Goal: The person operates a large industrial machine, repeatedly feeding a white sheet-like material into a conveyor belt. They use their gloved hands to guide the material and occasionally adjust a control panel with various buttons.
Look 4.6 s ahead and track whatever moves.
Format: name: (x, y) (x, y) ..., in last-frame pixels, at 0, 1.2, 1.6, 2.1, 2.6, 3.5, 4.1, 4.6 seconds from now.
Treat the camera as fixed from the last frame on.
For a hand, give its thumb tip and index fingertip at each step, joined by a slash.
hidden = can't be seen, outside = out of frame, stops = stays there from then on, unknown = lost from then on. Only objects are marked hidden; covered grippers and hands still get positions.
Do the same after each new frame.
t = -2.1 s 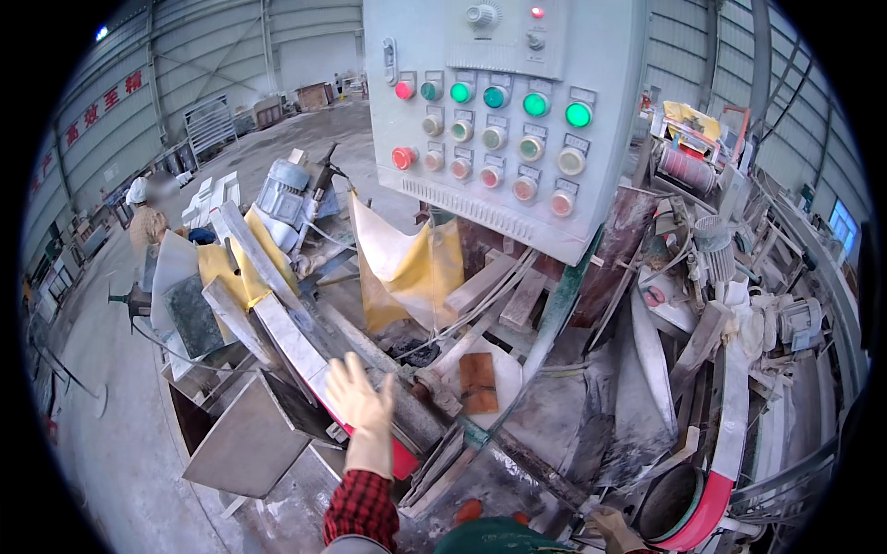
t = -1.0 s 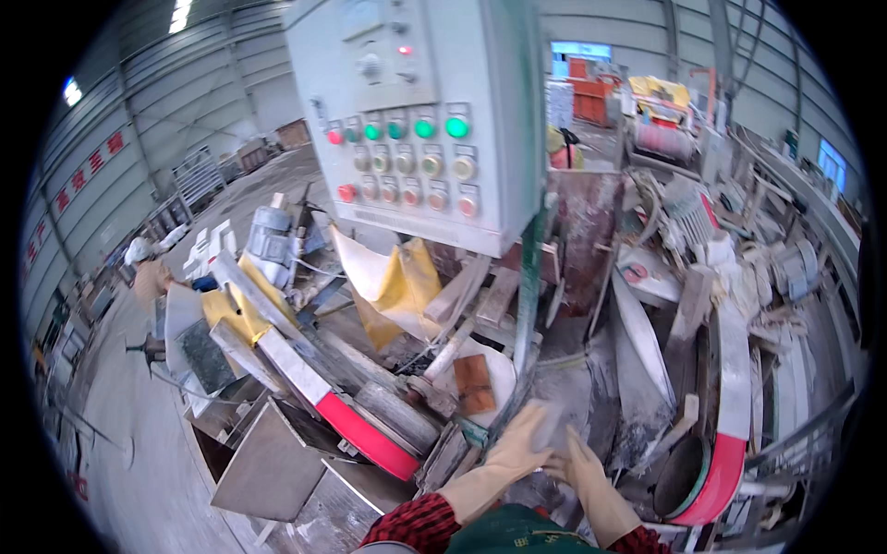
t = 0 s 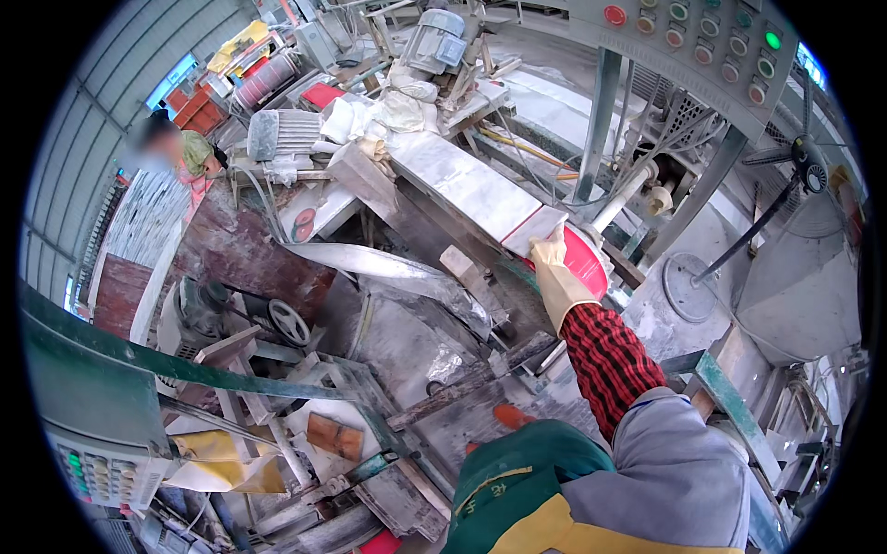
small white stone tile: hidden outside outside outside (417, 379) (542, 243) hidden hidden
left hand: (359, 547)/(334, 553) outside outside (358, 550)/outside (453, 427)/(411, 393) (391, 482)/(373, 469) (315, 526)/(302, 528) (323, 542)/(311, 551)
right hand: (529, 237)/(554, 217) (514, 334)/(511, 319) (476, 357)/(469, 345) (469, 398)/(462, 391) (427, 411)/(425, 371) (552, 253)/(572, 236) (505, 316)/(500, 304) (507, 351)/(502, 344)

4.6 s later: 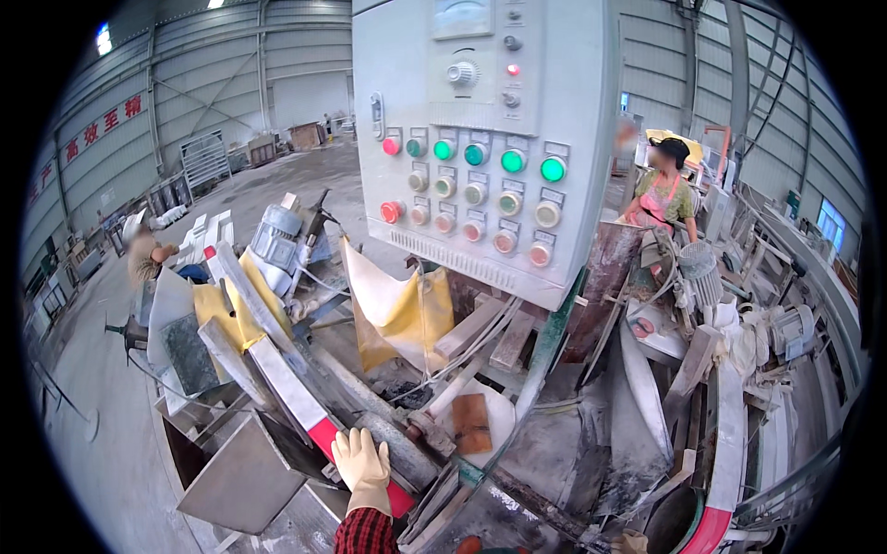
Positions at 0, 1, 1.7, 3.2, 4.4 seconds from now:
small white stone tile: hidden hidden (318, 423) (361, 463) (713, 501)
left hand: (384, 446)/(365, 433) (391, 455)/(371, 437) (397, 461)/(376, 443) (381, 481)/(359, 462) (492, 506)/(488, 481)
right hand: (616, 533)/(616, 527) (603, 552)/(602, 547) (595, 551)/(594, 546) (575, 535)/(575, 528) (698, 504)/(710, 514)

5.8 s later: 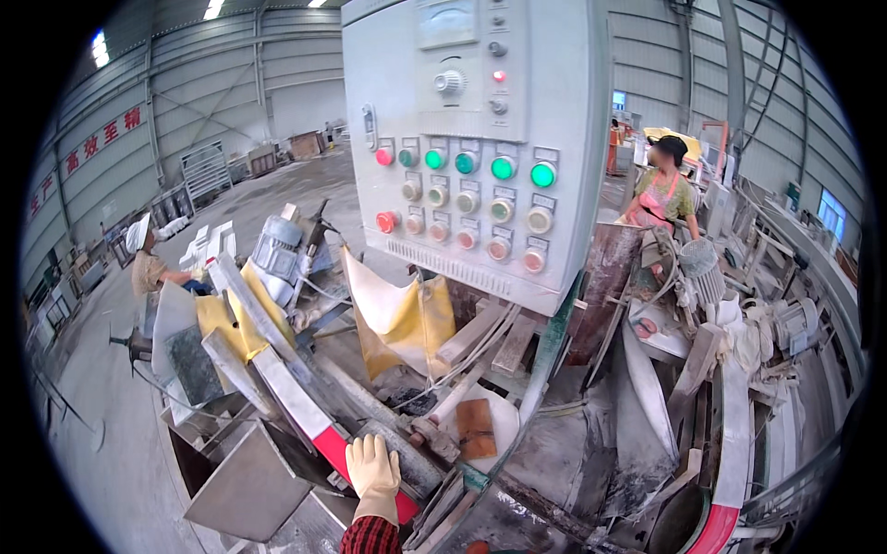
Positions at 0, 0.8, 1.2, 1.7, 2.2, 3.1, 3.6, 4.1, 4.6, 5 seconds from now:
small white stone tile: hidden hidden hidden hidden (328, 437) (340, 449) (557, 473) (706, 502) (719, 497) (719, 498)
left hand: (395, 454)/(380, 440) (402, 461)/(387, 444) (406, 464)/(390, 447) (411, 469)/(394, 450) (396, 455)/(380, 446) (373, 466)/(349, 447) (555, 501)/(555, 467) (535, 519)/(542, 493) (475, 509)/(474, 492) (483, 498)/(485, 485)
right hand: (605, 542)/(601, 538) (595, 552)/(595, 544) outside/(596, 550) outside/(592, 553) outside/(591, 553) outside/(584, 552) (581, 503)/(579, 487) (693, 509)/(718, 509) (709, 503)/(729, 506) (721, 510)/(726, 501)

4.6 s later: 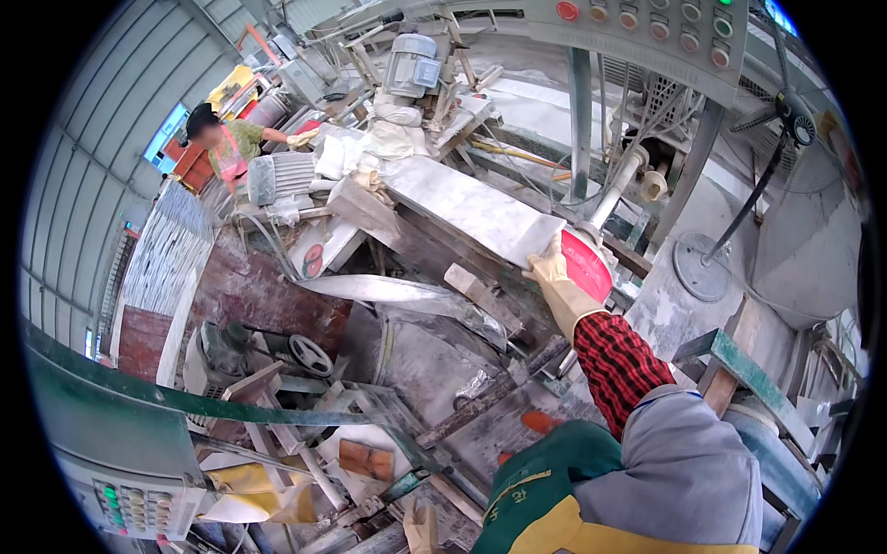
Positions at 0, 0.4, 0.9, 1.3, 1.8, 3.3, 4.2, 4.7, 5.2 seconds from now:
small white stone tile: hidden hidden hidden hidden outside (412, 473) (541, 245) (539, 245) hidden
left hand: (429, 508)/(414, 500) (420, 498)/(409, 489) (364, 537)/(349, 538) outside outside (430, 485)/(406, 473) (424, 485)/(424, 479) (411, 495)/(412, 486) (358, 552)/outside
right hand: (535, 255)/(555, 227) (551, 246)/(545, 233) (533, 368)/(528, 365) (557, 343)/(554, 338) (514, 389)/(507, 386) (457, 437)/(448, 435) (536, 262)/(563, 243) (557, 251)/(558, 239) (545, 363)/(540, 354)

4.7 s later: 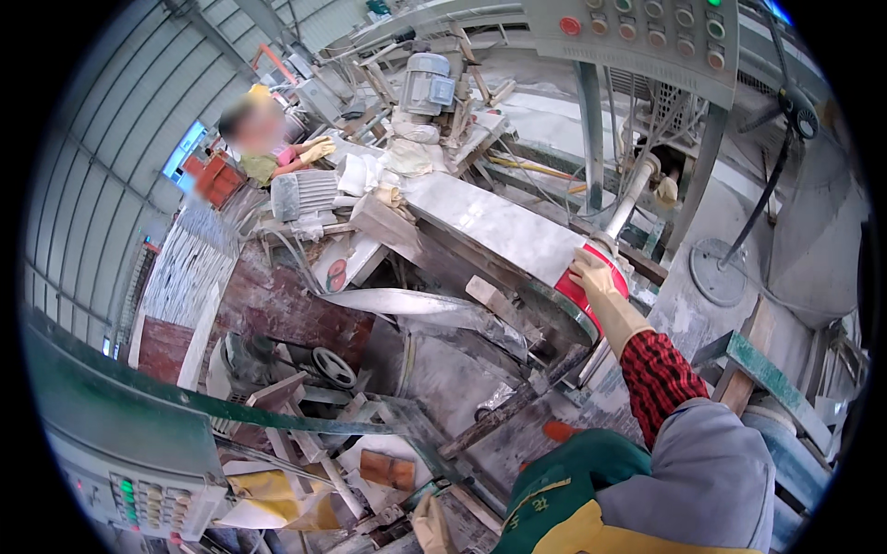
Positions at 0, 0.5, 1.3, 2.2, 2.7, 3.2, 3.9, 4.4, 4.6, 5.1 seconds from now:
left hand: (431, 501)/(433, 493) outside outside outside outside (390, 550)/(378, 553) outside outside outside outside
right hand: (573, 261)/(574, 249) (565, 372)/(560, 364) (502, 427)/(495, 422) (574, 398)/(568, 388) (629, 404)/(626, 393) (668, 470)/(665, 468) (644, 400)/(643, 389) (562, 384)/(558, 375) (573, 371)/(566, 364) (536, 365)/(531, 357)

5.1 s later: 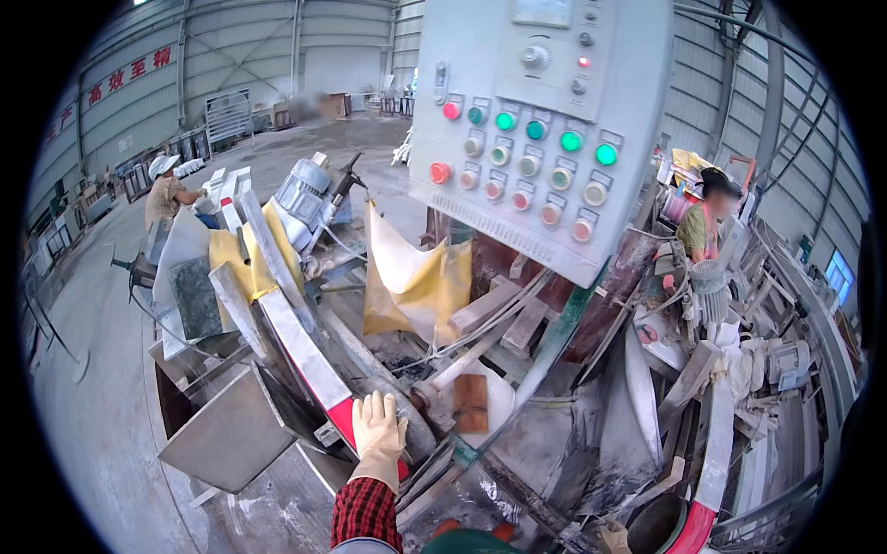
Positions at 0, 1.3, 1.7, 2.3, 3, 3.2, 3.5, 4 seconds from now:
small white stone tile: hidden (347, 398) (347, 398) (471, 440) (614, 462) (680, 482) (699, 508) (703, 500)
left hand: (405, 420)/(390, 396) (414, 449)/(390, 404) (392, 417)/(380, 388) (346, 404)/(324, 387) (581, 474)/(596, 443) (636, 507)/(669, 479) (530, 454)/(549, 429) (366, 425)/(359, 405)
right hand: (599, 526)/(601, 520) outside outside (572, 552)/(573, 546) (594, 488)/(594, 474) (646, 489)/(660, 477) (689, 513)/(702, 514) (697, 507)/(707, 510)

